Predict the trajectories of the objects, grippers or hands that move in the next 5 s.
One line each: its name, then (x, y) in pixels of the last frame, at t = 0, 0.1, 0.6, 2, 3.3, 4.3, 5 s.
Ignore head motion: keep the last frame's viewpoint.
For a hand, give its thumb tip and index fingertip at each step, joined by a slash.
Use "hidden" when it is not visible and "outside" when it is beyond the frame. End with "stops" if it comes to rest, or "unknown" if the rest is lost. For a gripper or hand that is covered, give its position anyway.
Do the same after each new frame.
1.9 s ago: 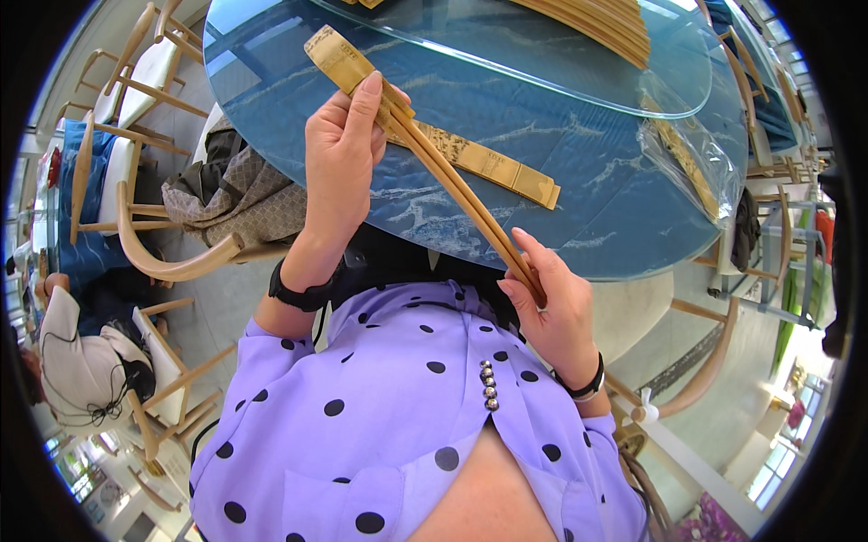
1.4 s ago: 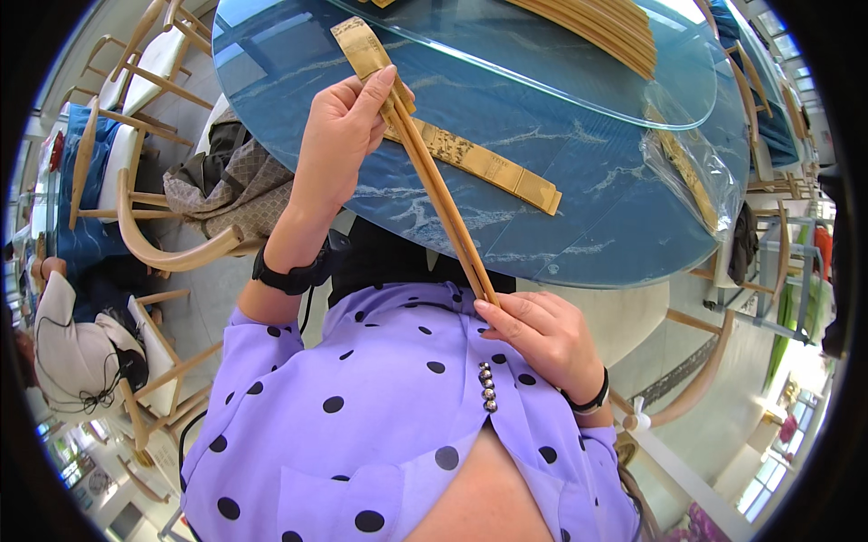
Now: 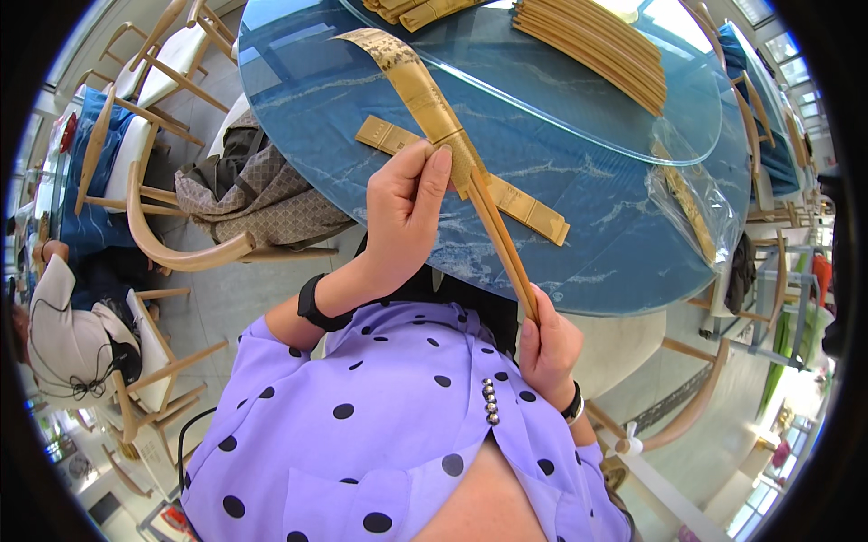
gold paper chopstick sleeve: (426, 103) (421, 91) (402, 102) (398, 111) (391, 117) (392, 94) (409, 111)
pair of wooden chopsticks: (496, 230) (498, 228) (487, 230) (481, 240) (491, 245) (484, 234) (474, 261)
left hand: (442, 154)/(451, 179) (451, 160)/(459, 186) (434, 150)/(470, 183) (403, 122)/(429, 156) (385, 130)/(431, 147) (399, 90)/(433, 124) (422, 115)/(444, 155)
right hand: (520, 317)/(532, 283) (519, 315)/(532, 281) (514, 316)/(527, 282) (504, 315)/(518, 279) (522, 309)/(525, 281) (501, 311)/(512, 278) (479, 327)/(487, 307)

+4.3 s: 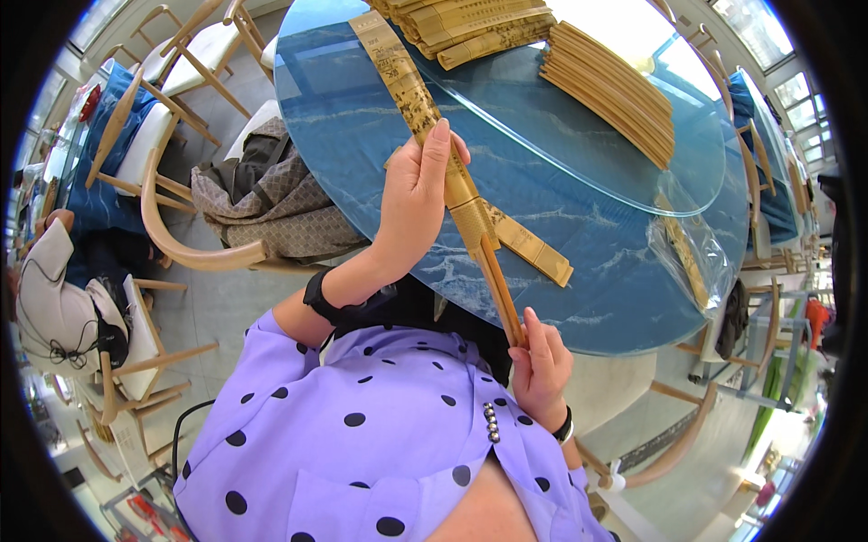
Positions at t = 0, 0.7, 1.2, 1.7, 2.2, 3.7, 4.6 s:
gold paper chopstick sleeve: (429, 133) (440, 151) (448, 159) (453, 173) (453, 182) (460, 185) (465, 185)
pair of wooden chopsticks: (494, 271) (483, 295) (487, 305) (493, 307) hidden hidden hidden
left hand: (436, 131)/(461, 166) (453, 156)/(467, 195) (460, 169)/(476, 206) (463, 179)/(479, 213) (459, 174)/(476, 212) (468, 183)/(480, 225) (474, 177)/(482, 220)
right hand: (502, 344)/(516, 314) (480, 358)/(491, 339) (484, 349)/(493, 331) (485, 340)/(494, 319) (477, 338)/(488, 317) (470, 336)/(486, 325) (496, 329)/(495, 312)

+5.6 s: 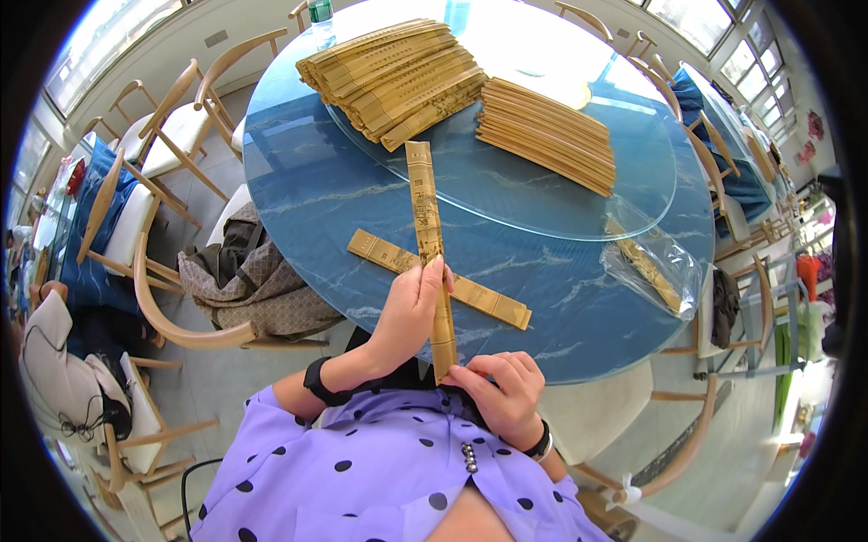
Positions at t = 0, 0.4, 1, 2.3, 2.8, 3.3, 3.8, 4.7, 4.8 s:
gold paper chopstick sleeve: (431, 257) (432, 263) (440, 84) (437, 115) (437, 115) hidden hidden hidden hidden
gold paper chopstick sleeve: (461, 289) (461, 289) (461, 289) (461, 289) (461, 289) (461, 289) (461, 289) (448, 281) (445, 282)
pair of wooden chopsticks: hidden hidden hidden hidden hidden (525, 274) (549, 345) (561, 309) (559, 307)
left hand: (436, 257)/(446, 292) (438, 261)/(447, 294) (416, 125)/(412, 99) (448, 293)/(456, 266) (449, 312)/(467, 277) (446, 213)/(459, 193) (527, 292)/(518, 311) (504, 323)/(519, 301) (506, 333)/(526, 301)
right hand: (453, 381)/(456, 367) (460, 383)/(458, 369) (496, 363)/(508, 344) (553, 176)/(560, 168) (554, 173)/(558, 169) (545, 289)/(545, 273) (518, 350)/(551, 349) (537, 320)/(526, 320) (535, 321)/(525, 321)

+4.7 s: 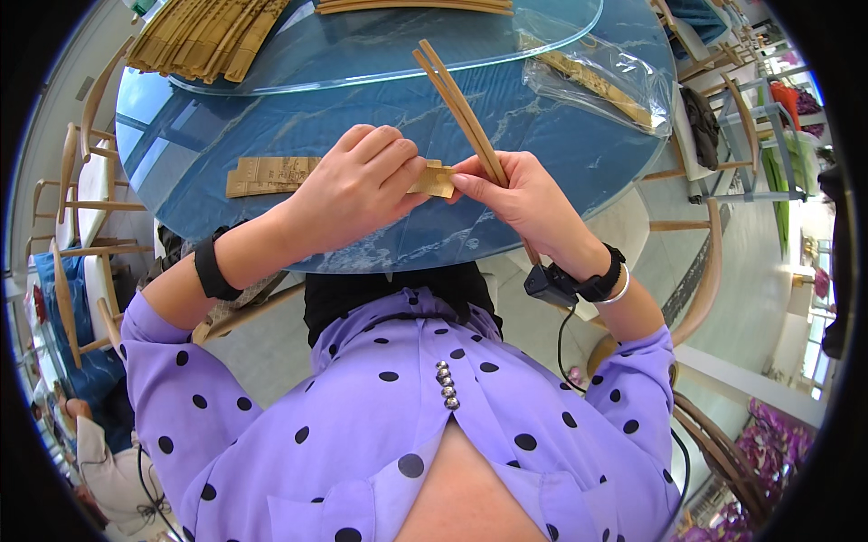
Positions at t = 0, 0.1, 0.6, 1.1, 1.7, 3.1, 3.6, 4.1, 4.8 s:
gold paper chopstick sleeve: (332, 178) (324, 182) (315, 204) (316, 205) (306, 197) (303, 205) (283, 149) (244, 166) (261, 184)
pair of wooden chopsticks: (486, 156) (480, 154) (464, 154) (459, 166) (541, 188) (507, 192) (456, 213) (421, 225) (411, 231)
left hand: (420, 198)/(422, 164) (425, 209)/(430, 162) (427, 255)/(398, 202) (428, 247)/(404, 208) (407, 221)/(373, 182) (386, 159)/(373, 159) (322, 202)/(340, 200) (326, 198)/(347, 206) (307, 194)/(357, 182)
right hand: (456, 180)/(448, 184) (451, 182)/(443, 185) (442, 221)/(430, 213) (432, 219)/(427, 211) (534, 207)/(564, 169) (497, 211)/(497, 169) (454, 234)/(460, 188) (416, 244)/(418, 200) (410, 247)/(411, 203)

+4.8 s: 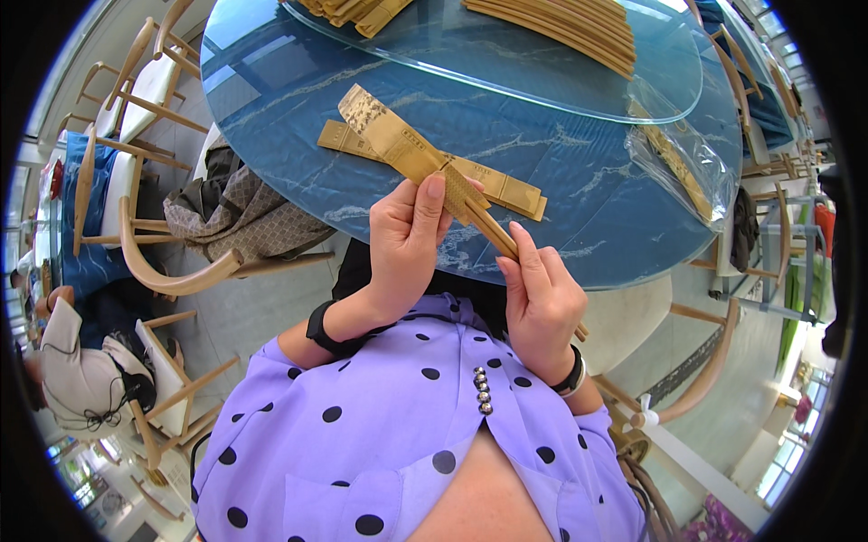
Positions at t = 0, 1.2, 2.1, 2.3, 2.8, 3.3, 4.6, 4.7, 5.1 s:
gold paper chopstick sleeve: (404, 146) (335, 113) (367, 114) (367, 119) (385, 133) (398, 146) (400, 158) stops
pair of wooden chopsticks: (505, 244) (484, 221) (497, 243) (497, 245) (506, 258) (517, 270) hidden hidden hidden
left hand: (432, 174)/(474, 181) (362, 115)/(412, 136) (407, 146)/(450, 167) (404, 146)/(448, 170) (408, 150)/(446, 169) (409, 154)/(451, 176) (385, 143)/(428, 161) (384, 140)/(428, 158) (379, 135)/(420, 153)
right hand: (495, 258)/(515, 219) (498, 255)/(514, 213) (516, 284)/(526, 266) (515, 285)/(525, 267) (507, 279)/(518, 263) (506, 278)/(518, 261) (506, 274)/(519, 276) (503, 275)/(517, 276) (495, 281)/(517, 279)

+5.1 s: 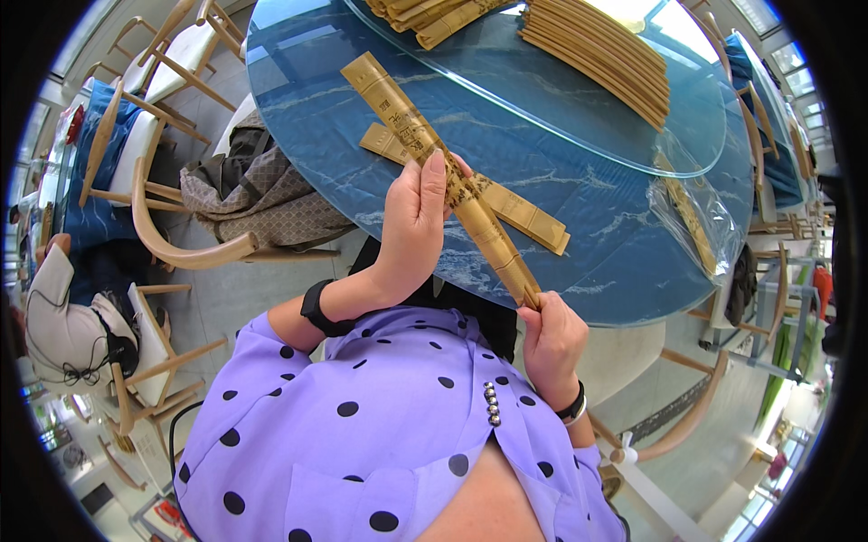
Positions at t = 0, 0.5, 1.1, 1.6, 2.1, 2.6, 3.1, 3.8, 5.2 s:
gold paper chopstick sleeve: (442, 173) (441, 181) (454, 180) (461, 174) (475, 177) (476, 171) (477, 149) (498, 140) hidden
left hand: (433, 150)/(465, 173) (422, 143)/(456, 168) (447, 142)/(467, 176) (461, 151)/(474, 191) (480, 159)/(484, 197) (480, 145)/(490, 185) (481, 136)/(491, 176) (502, 144)/(504, 179) outside
right hand: (512, 306)/(531, 306) (500, 315)/(526, 313) (491, 322)/(504, 305) (470, 317)/(460, 293) (479, 310)/(469, 272) (477, 312)/(483, 274) (483, 296)/(488, 266) (487, 285)/(493, 254) (602, 92)/(611, 86)

